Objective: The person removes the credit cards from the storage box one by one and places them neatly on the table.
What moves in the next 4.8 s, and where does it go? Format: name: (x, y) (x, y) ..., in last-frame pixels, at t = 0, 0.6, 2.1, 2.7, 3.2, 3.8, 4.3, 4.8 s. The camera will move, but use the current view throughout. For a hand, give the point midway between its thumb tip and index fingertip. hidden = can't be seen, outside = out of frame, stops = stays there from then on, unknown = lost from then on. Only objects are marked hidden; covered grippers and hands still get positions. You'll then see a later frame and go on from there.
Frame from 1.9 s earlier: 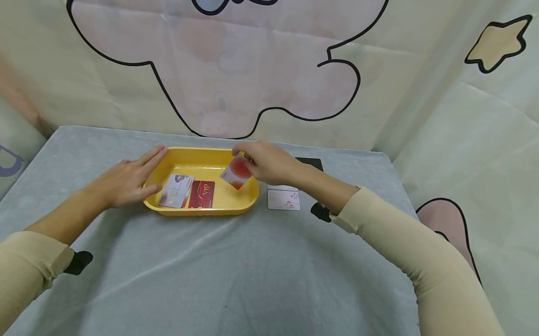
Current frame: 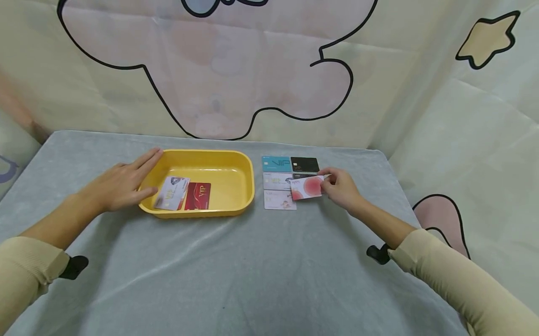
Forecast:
white card with red circles: (307, 188) (313, 198) (305, 200) stops
right hand: (325, 179) (331, 192) (329, 181) (268, 161) (240, 169) (229, 172) (212, 179) (197, 180)

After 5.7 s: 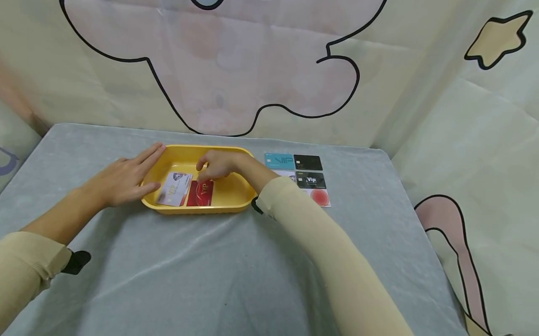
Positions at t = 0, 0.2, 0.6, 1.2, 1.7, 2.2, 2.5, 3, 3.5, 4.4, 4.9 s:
red VIP card: (200, 193) (200, 193) (200, 192) (201, 190) (205, 189) (218, 184) (234, 183) (259, 191) (279, 206) (285, 218) (286, 219)
right hand: (200, 176) (198, 178) (199, 179) (207, 175) (210, 181) (226, 178) (246, 177) (273, 184) (294, 198) (299, 216) (298, 217)

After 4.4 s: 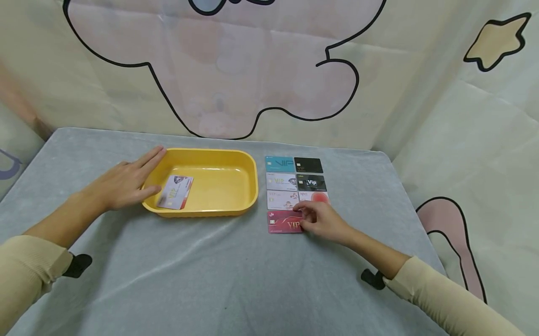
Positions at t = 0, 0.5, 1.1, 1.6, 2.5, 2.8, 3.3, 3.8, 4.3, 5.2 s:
right hand: (299, 219) (299, 219) (284, 193) (251, 161) (227, 169) (216, 172) (200, 172) (186, 173) (176, 175) (170, 183)

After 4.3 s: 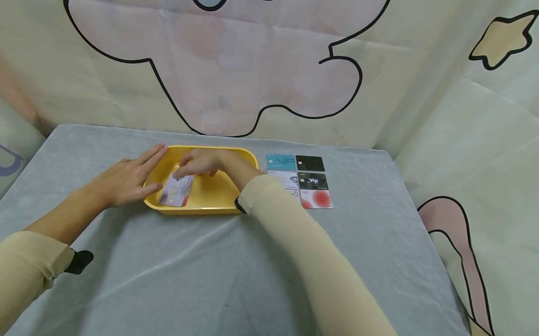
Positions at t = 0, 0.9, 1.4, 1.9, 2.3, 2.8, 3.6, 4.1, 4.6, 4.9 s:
white card with diamond picture: (177, 189) (179, 192) (179, 192) (181, 191) (181, 191) (188, 191) (221, 182) (252, 189) (286, 201) (298, 208)
right hand: (178, 173) (171, 180) (172, 181) (181, 175) (185, 176) (191, 179) (229, 170) (266, 179) (302, 190) (311, 198)

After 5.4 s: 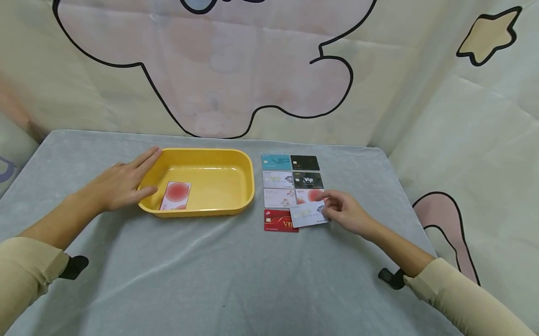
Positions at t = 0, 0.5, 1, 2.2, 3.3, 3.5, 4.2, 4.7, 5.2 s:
right hand: (322, 206) (329, 212) (331, 215) (318, 176) (233, 156) (224, 162) (207, 180) (196, 184) (187, 186)

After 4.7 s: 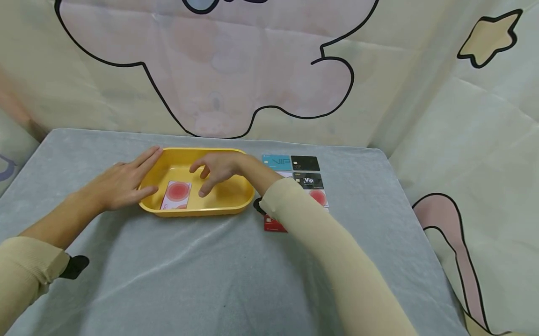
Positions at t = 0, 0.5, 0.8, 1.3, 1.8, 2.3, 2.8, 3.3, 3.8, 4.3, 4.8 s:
white card with red circles: (176, 195) (176, 195) (176, 195) (176, 196) (176, 196) (176, 195) (177, 194) (179, 193) (186, 196) (210, 189) (231, 193)
right hand: (196, 184) (188, 186) (181, 186) (177, 183) (175, 184) (174, 182) (178, 180) (185, 178) (193, 189) (220, 181) (247, 187)

